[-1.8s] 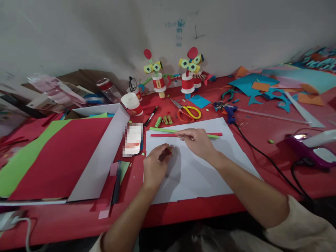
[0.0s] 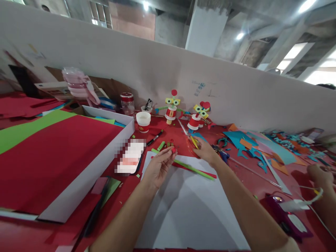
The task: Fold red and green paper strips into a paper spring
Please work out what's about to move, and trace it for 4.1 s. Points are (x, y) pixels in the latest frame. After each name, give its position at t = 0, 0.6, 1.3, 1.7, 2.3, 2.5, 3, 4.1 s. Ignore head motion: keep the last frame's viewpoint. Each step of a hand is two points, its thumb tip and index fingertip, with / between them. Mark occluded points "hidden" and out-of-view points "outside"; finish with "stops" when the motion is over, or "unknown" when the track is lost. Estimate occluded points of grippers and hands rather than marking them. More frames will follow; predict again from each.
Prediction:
red and green folded paper spring: (173, 149) (168, 145) (168, 144) (168, 145) (172, 147) (174, 151) (188, 161) (188, 161)
scissors with red and yellow handles: hidden (195, 168) (194, 170) (194, 169) (192, 145) (190, 143) (199, 146) (199, 146)
left hand: (171, 152)/(170, 147) (167, 148)/(166, 146) (168, 149)/(166, 146) (168, 148)/(167, 145) (173, 153)/(170, 143) (175, 154)/(173, 145) (181, 163)/(183, 152) (191, 167)/(188, 162)

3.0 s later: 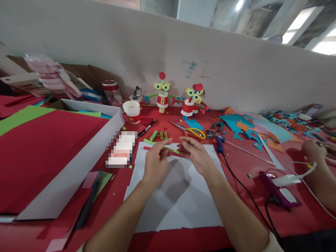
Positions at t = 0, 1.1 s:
left hand: (172, 150)/(174, 139) (182, 154)/(180, 149)

